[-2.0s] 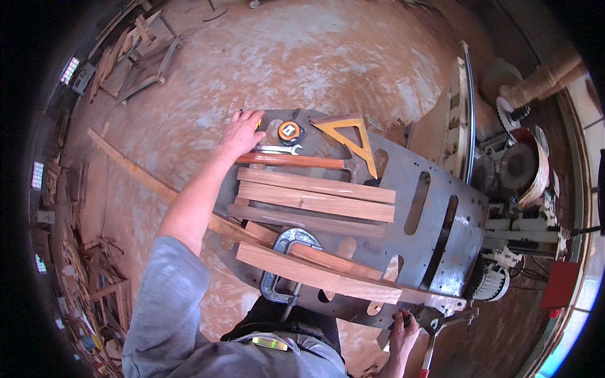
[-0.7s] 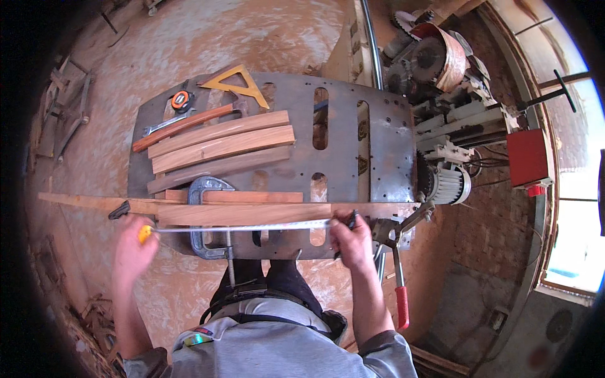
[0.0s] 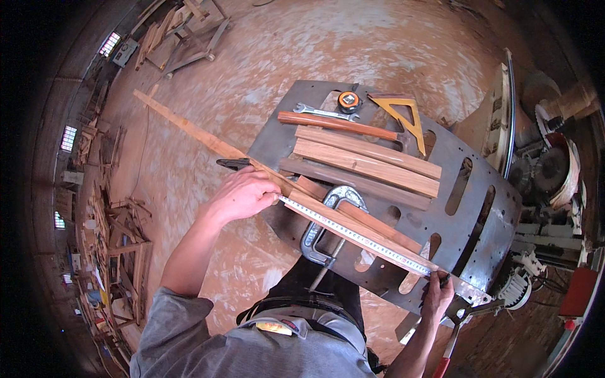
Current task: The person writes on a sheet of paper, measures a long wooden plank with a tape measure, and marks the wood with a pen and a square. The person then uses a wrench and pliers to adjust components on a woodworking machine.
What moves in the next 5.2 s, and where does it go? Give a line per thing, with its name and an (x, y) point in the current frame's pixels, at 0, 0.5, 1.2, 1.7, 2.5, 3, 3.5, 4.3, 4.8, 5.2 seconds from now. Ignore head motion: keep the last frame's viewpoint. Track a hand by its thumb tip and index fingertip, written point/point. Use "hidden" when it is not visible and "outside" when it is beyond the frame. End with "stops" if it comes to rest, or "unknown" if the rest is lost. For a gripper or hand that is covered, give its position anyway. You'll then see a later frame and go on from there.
yellow tape measure: (265, 197) (266, 200) (251, 207) (247, 208) (245, 207) (244, 208) (245, 208) (247, 208) (252, 213) (264, 203)
black marker pen: (440, 283) (439, 283) (458, 286) (455, 284) (452, 283) (451, 282) (451, 282) (452, 283) (458, 286) (462, 287)
left hand: (275, 198)/(275, 194) (278, 201)/(281, 195) (267, 195)/(270, 192) (264, 194)/(266, 191) (262, 194)/(264, 192) (261, 194)/(263, 191) (261, 194)/(263, 191) (263, 195)/(265, 191) (274, 200)/(273, 197) (279, 198)/(278, 197)
right hand: (435, 272)/(433, 275) (437, 274)/(433, 276) (460, 279)/(458, 278) (446, 268)/(444, 270) (434, 267)/(432, 271) (434, 266)/(431, 269) (434, 266)/(431, 267) (435, 266)/(432, 267) (445, 271)/(442, 275) (452, 269)/(448, 273)

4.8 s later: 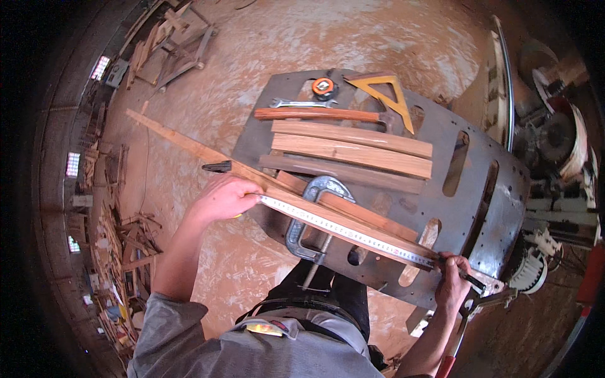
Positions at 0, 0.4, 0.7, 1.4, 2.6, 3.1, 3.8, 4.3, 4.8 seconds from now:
yellow tape measure: (237, 215) (247, 204) (250, 202) (251, 201) (259, 199) (259, 200) (258, 199) (258, 199) (255, 205)
black marker pen: (465, 275) (470, 276) (472, 276) (450, 261) (328, 202) (326, 202) (328, 202) (327, 203) (447, 259)
right hand: (450, 259)/(447, 263) (457, 257)/(453, 261) (461, 257)/(456, 261) (441, 244)/(436, 244) (295, 198)/(301, 196) (293, 199)/(300, 195) (296, 198)/(302, 195) (296, 200)/(301, 195) (436, 245)/(441, 235)

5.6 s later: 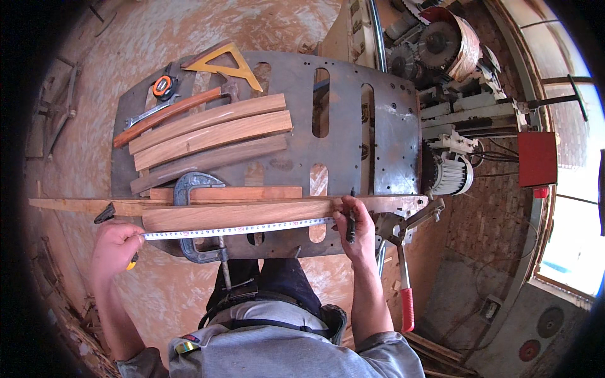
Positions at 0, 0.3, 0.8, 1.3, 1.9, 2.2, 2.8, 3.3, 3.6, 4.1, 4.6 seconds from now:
yellow tape measure: (130, 262) (128, 255) (125, 247) (125, 248) (126, 249) (127, 249) (127, 251) (126, 248) (127, 249) (128, 247) (140, 275)
black marker pen: (351, 221) (373, 215) (361, 213) (360, 212) (360, 213) (364, 215) (370, 210) (371, 208) (371, 209) (369, 208) (372, 224)
left hand: (138, 240)/(138, 237) (138, 234)/(139, 232) (134, 226)/(131, 230) (134, 227)/(131, 230) (134, 227)/(131, 231) (139, 229)/(136, 232) (144, 224)/(144, 225) (145, 221)/(142, 222) (144, 220)/(143, 221) (144, 219)/(143, 222) (169, 252)/(167, 242)
right hand: (336, 213)/(342, 199) (359, 204)/(363, 192) (349, 204)/(361, 190) (346, 204)/(361, 188) (346, 204)/(361, 188) (350, 203)/(365, 187) (356, 202)/(370, 186) (358, 202)/(370, 186) (357, 202)/(369, 186) (356, 199)/(369, 185) (361, 204)/(362, 194)

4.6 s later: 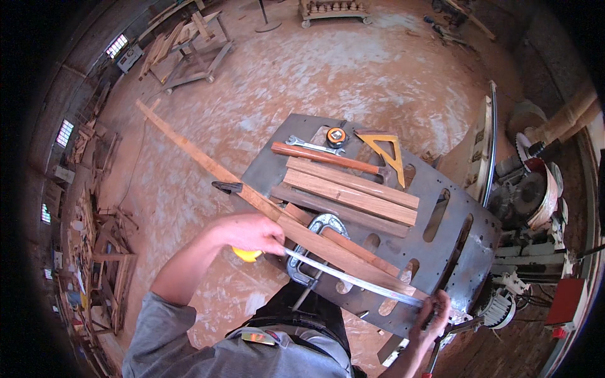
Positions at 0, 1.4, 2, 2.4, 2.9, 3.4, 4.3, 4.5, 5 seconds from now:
yellow tape measure: (247, 252) hidden (271, 174) stops
black marker pen: (430, 317) (400, 334) (397, 340) (402, 334) (405, 321) (404, 315) (410, 315) (410, 312) (434, 319)
yellow triangle square: (386, 151) (384, 151) (400, 167) (379, 296) (385, 301) (386, 301) (385, 300) (384, 300) (388, 290)
left hand: (281, 254)/(280, 246) (364, 128)/(360, 119) (378, 136)/(376, 129) (377, 273)/(382, 262) (380, 283)/(389, 264) (379, 282)/(389, 264) (379, 282)/(389, 265) (379, 282)/(389, 265) (387, 275)/(389, 258)
right hand: (430, 299)/(434, 292) (393, 325)/(405, 317) (390, 330)/(402, 324) (397, 325)/(408, 319) (401, 308)/(407, 305) (400, 304)/(405, 300) (403, 301)/(409, 300) (405, 299)/(411, 299) (424, 308)/(431, 301)

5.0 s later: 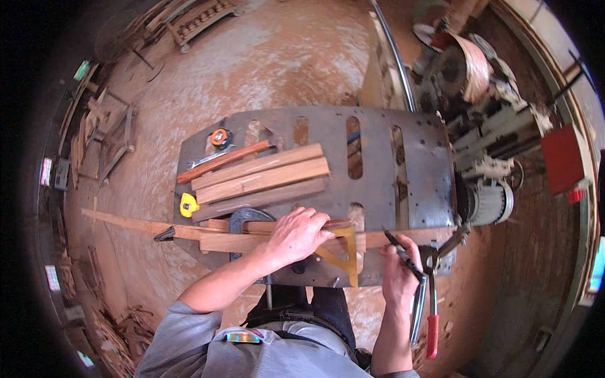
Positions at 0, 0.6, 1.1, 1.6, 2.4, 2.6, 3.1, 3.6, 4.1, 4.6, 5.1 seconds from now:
black marker pen: (405, 256) (314, 155) (252, 139) (239, 148) (280, 113) stops
yellow triangle square: (338, 249) (207, 146) (206, 150) (202, 146) (195, 143) stops
short light wooden plank: (260, 244) (260, 244) (260, 244) (260, 244) (275, 242) (286, 241) (294, 243) (292, 232) (300, 198) (390, 178) (422, 185)
slotted metal sliding table: (323, 194) (323, 194) (323, 194) (323, 194) (323, 194) (323, 194) (332, 194) (332, 182) (337, 163) (356, 166) (356, 166)
left hand: (328, 235)/(322, 218) (187, 154)/(192, 158) (185, 152)/(183, 157) (190, 159)/(187, 153) (250, 266)/(251, 234) (250, 263)/(251, 235) (246, 256)/(244, 232) (254, 249)/(249, 228) (269, 218)/(259, 195) (360, 193)/(354, 169) (388, 194)/(385, 179)
right hand: (389, 249)/(394, 238) (319, 174)/(324, 168) (272, 144)/(274, 140) (256, 142)/(258, 143) (328, 145)/(331, 135) (368, 224)/(377, 212) (354, 243)/(371, 226) (355, 230)/(375, 214) (367, 218)/(387, 202) (398, 279)/(399, 271) (450, 290)/(444, 280)

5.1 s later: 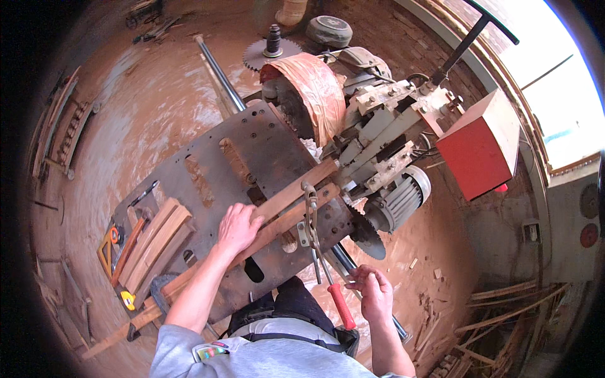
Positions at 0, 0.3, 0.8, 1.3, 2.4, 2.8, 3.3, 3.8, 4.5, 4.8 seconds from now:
short light wooden plank: (285, 197) (286, 205) (279, 214) (291, 205) (279, 189) (276, 185) (271, 179) stops
slotted metal sliding table: (234, 208) (234, 208) (234, 208) (234, 208) (231, 190) (229, 187) stops
red-handled toggle clamp lever: (323, 266) (323, 266) (319, 258) (319, 260) (308, 240) (304, 235) (296, 229) stops
left hand: (259, 221)/(251, 209) (267, 214)/(265, 208) (274, 212)/(273, 203) (273, 213)/(271, 205) (263, 194)/(257, 194) (257, 190)/(254, 188) (252, 185)/(249, 183) stops
right hand: (370, 274)/(358, 268) (368, 271)/(353, 266) (333, 307)/(343, 280) (322, 295)/(330, 278) (309, 285)/(329, 268) (302, 279)/(322, 259) (296, 270)/(313, 251) (296, 271)/(312, 252) (294, 269)/(308, 250) (293, 268)/(305, 248)

